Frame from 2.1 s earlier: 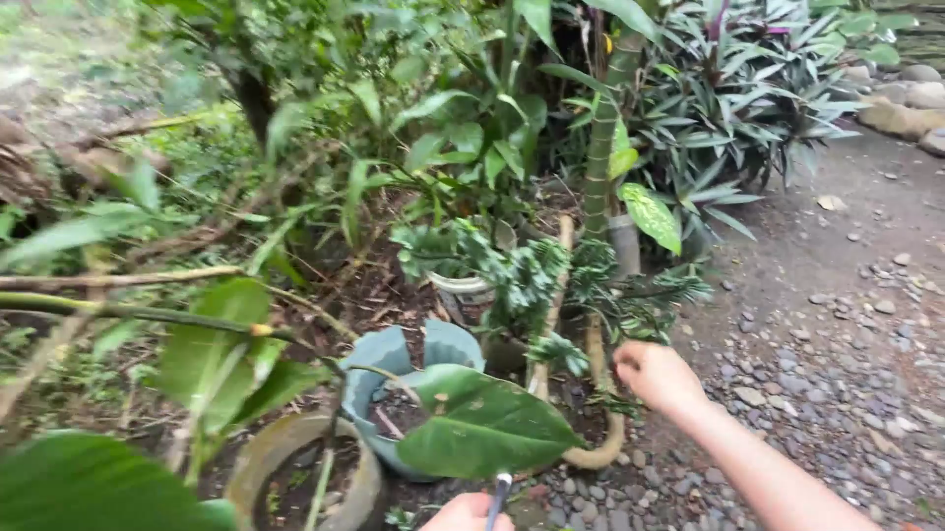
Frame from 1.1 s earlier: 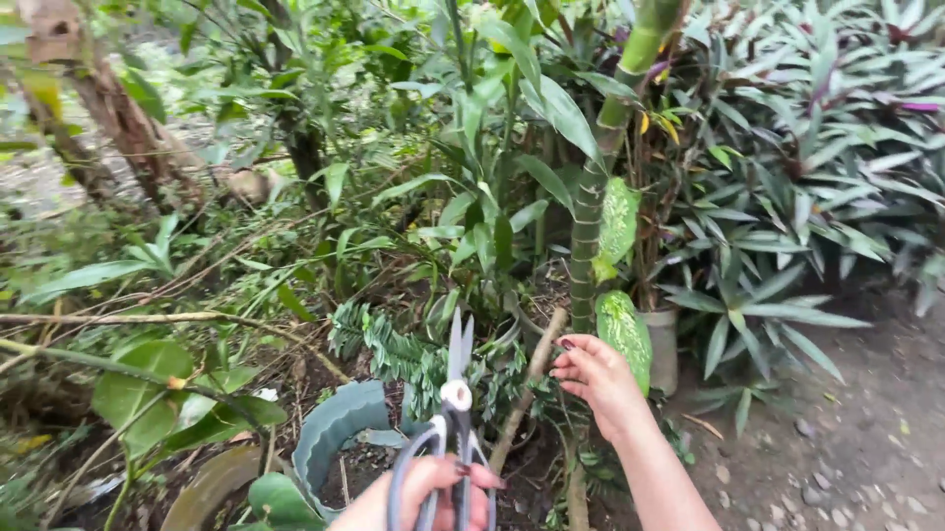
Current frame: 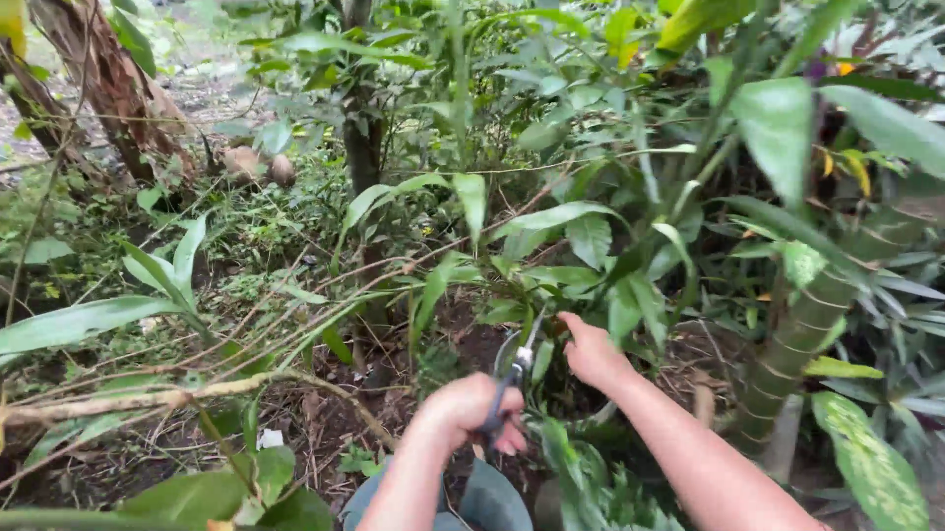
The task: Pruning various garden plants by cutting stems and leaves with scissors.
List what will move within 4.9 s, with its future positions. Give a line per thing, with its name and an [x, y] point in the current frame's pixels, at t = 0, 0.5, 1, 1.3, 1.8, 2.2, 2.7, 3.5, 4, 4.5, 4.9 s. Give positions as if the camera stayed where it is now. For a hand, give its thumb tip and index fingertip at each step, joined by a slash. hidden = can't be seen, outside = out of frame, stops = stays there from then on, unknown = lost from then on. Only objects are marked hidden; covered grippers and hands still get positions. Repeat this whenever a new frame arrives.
black and white scissors: [521, 363] [529, 357] [536, 363] [537, 362] [549, 361] [552, 373] [538, 359] [497, 316] [511, 315] [541, 364] [537, 372]
bunch of leafy cuttings: hidden hidden hidden hidden [584, 306] [656, 373] [639, 390] [645, 386] [650, 378] [608, 427] [612, 399]
left hand: [523, 408]/[523, 425] [523, 401]/[517, 416] [543, 394]/[549, 424] [545, 390]/[549, 425] [549, 390]/[552, 422] [548, 415]/[517, 428] [518, 406]/[495, 414] [535, 355]/[524, 357] [533, 351]/[526, 356] [509, 349]/[506, 357] [513, 362]/[509, 360]
right hand: [572, 345]/[562, 315] [563, 329]/[555, 311] [567, 319]/[569, 330] [577, 317]/[576, 329] [596, 316]/[609, 337] [695, 342]/[673, 329] [627, 332]/[638, 324] [628, 371]/[628, 353] [622, 329]/[637, 336] [574, 371]/[577, 366] [598, 360]/[593, 377]

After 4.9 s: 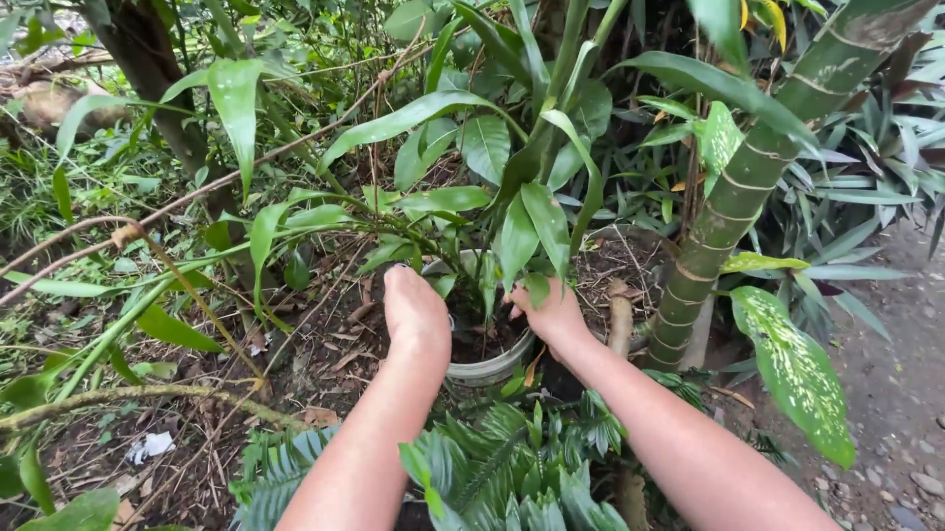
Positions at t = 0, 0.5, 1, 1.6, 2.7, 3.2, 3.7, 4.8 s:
black and white scissors: [447, 320] [377, 329] [418, 303] [455, 238] [556, 183] [414, 244] [403, 185] hidden
bunch of leafy cuttings: [533, 332] [533, 331] [691, 241] [701, 165] [429, 8] outside outside outside
left hand: [416, 315]/[414, 312] [409, 350]/[410, 357] [355, 358]/[367, 363] [468, 332]/[482, 327] [570, 270]/[573, 293] [434, 356]/[449, 372] [444, 362]/[482, 340] unknown
right hand: [514, 292]/[510, 312] [513, 291]/[508, 315] [660, 267]/[676, 295] [721, 185]/[679, 149] outside/[530, 8] outside [847, 29]/[829, 100] outside

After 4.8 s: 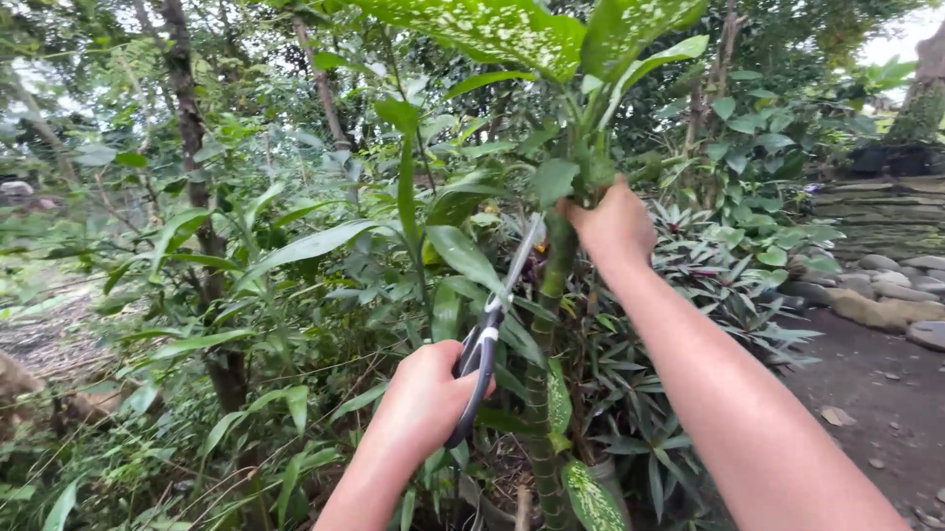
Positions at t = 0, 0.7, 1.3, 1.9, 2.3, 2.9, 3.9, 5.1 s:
black and white scissors: [493, 308] [497, 346] [563, 446] [646, 507] [689, 524] [601, 390] [561, 379] [526, 334]
bunch of leafy cuttings: [579, 174] [596, 169] [737, 325] outside [685, 423] [715, 326] [562, 291] [575, 272]
left hand: [484, 380]/[477, 397] [478, 415]/[468, 437] [535, 489]/[529, 502] outside outside [622, 428]/[605, 439] [585, 410]/[593, 418] [509, 357]/[501, 357]
right hand: [560, 200]/[600, 200] [617, 198]/[622, 207] [716, 366]/[721, 361] outside [740, 416]/[749, 428] [722, 356]/[725, 373] [550, 316]/[567, 324] [574, 298]/[567, 298]

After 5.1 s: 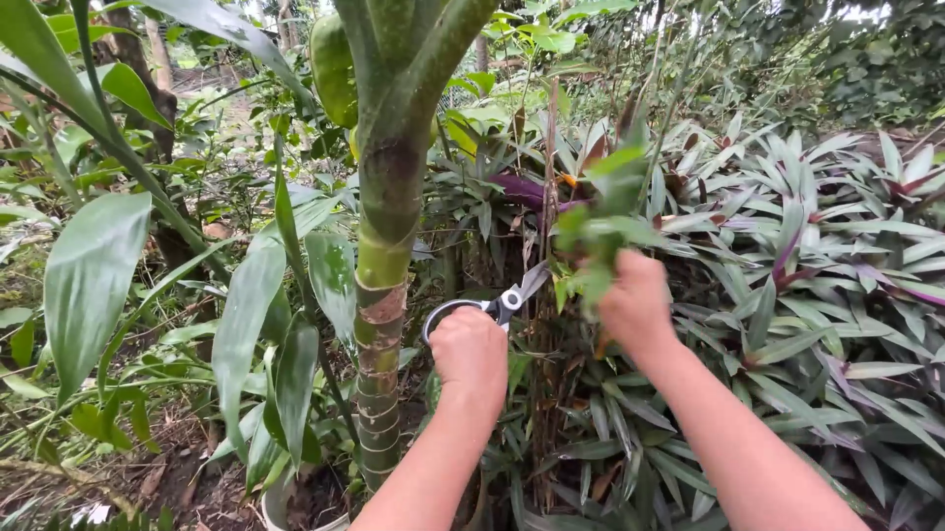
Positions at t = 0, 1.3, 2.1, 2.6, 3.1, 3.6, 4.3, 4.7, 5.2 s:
black and white scissors: [506, 302] [529, 376] [533, 405] [624, 444] [618, 445] [552, 405] [560, 366] [596, 367] [595, 383]
bunch of leafy cuttings: [605, 229] [659, 329] outside [816, 398] [731, 407] [905, 381] [616, 197] [598, 230] [618, 251]
left hand: [466, 328]/[457, 324] [510, 396]/[461, 381] [468, 451]/[463, 442] [579, 498]/[558, 498] [571, 500]/[550, 496] [542, 477]/[527, 488] [572, 441]/[591, 453] [608, 424]/[643, 451] [612, 434]/[655, 460]
right hand: [588, 271]/[580, 269] [648, 353]/[655, 363] [940, 464]/[924, 456] [778, 424]/[774, 423] [739, 449]/[740, 448] [825, 370]/[817, 391] [607, 227]/[610, 220] [587, 268]/[592, 259] [622, 287]/[637, 290]

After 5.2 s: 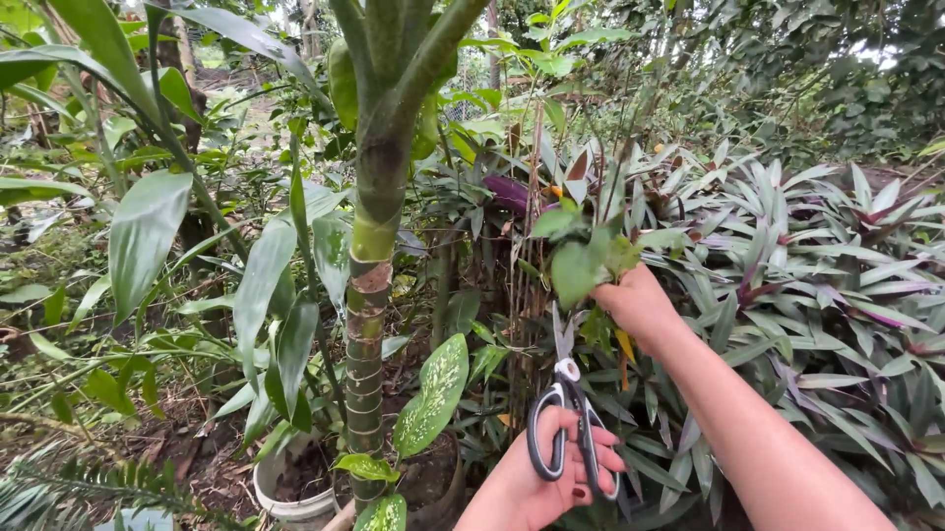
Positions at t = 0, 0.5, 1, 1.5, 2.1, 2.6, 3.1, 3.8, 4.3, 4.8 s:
black and white scissors: [565, 375] [562, 375] [558, 372] [531, 366] [525, 393] [554, 402] [509, 367] [516, 376] [511, 383] [505, 390]
bunch of leafy cuttings: [595, 258] [594, 249] [600, 267] [618, 296] [595, 250] [596, 276] [629, 233] [632, 306] [573, 319] [597, 306]
left hand: [577, 420]/[614, 446] [582, 415]/[606, 444] [582, 406]/[597, 430] [561, 397]/[582, 421] [538, 435]/[575, 457] [560, 418]/[584, 465] [516, 382]/[560, 406] [519, 389]/[548, 421] unknown
right hand: [597, 291]/[610, 294] [581, 283]/[576, 297] [589, 297]/[585, 311] [595, 304]/[581, 328] [593, 284]/[593, 292] [588, 309]/[591, 319] [607, 251]/[605, 270] [617, 337]/[626, 351] [554, 344]/[545, 338] [585, 330]/[562, 309]

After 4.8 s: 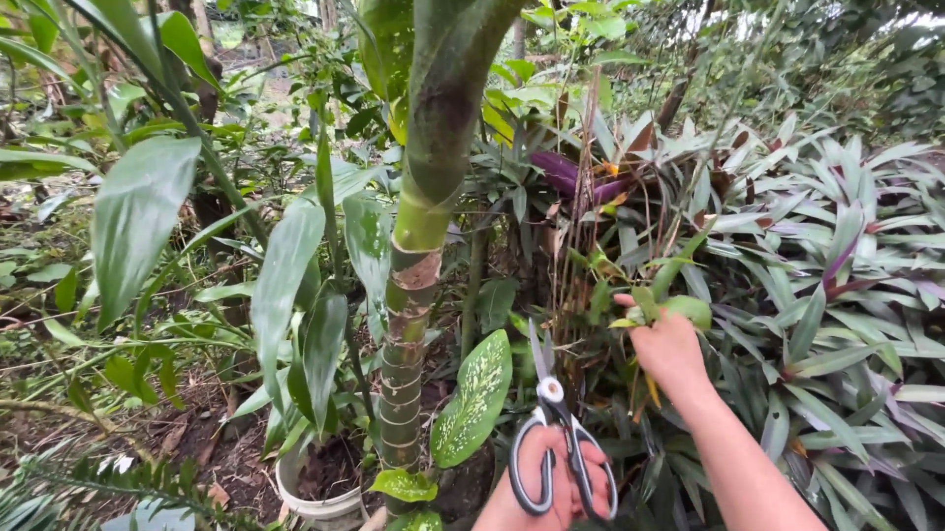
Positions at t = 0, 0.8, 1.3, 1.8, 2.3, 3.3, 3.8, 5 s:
black and white scissors: [551, 394] [531, 410] [579, 386] [611, 382] [598, 473] [704, 480] [696, 454] [591, 389]
bunch of leafy cuttings: [653, 302] [730, 332] outside [733, 335] [710, 338] outside outside [653, 306]
left hand: [563, 422]/[606, 454] [538, 448]/[572, 486] [584, 423]/[621, 472] [621, 392]/[649, 443] [612, 522]/outside outside [701, 519]/outside [592, 417]/[621, 451]
right hand: [639, 329]/[611, 304] [695, 361]/[694, 364] outside [674, 356]/[657, 353] [663, 342]/[666, 314] outside outside [611, 322]/[604, 310]

